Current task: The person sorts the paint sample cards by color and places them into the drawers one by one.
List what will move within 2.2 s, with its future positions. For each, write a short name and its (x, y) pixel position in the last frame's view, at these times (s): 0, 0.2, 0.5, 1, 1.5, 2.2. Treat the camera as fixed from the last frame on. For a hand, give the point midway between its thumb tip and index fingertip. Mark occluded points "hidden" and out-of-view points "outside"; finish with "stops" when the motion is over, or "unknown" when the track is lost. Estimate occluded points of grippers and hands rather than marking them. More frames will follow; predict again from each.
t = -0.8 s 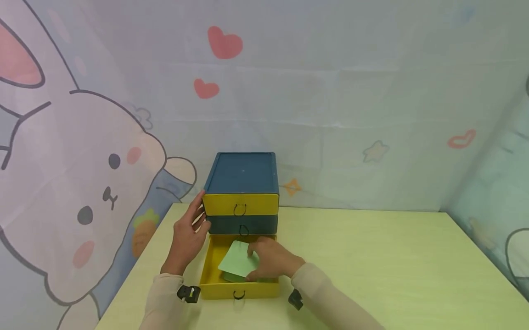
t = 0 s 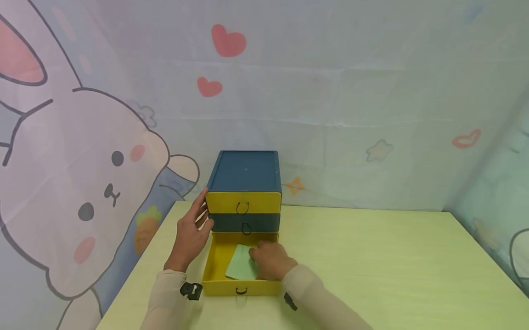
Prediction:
light green paint sample card: (245, 263) (245, 263) (251, 264) (251, 264) (251, 264) (254, 241)
yellow drawer with black loop handle: (242, 272) (242, 272) (242, 272) (242, 272) (241, 271) (244, 253)
right hand: (255, 263) (255, 264) (245, 257) (239, 296) (233, 288) (237, 262)

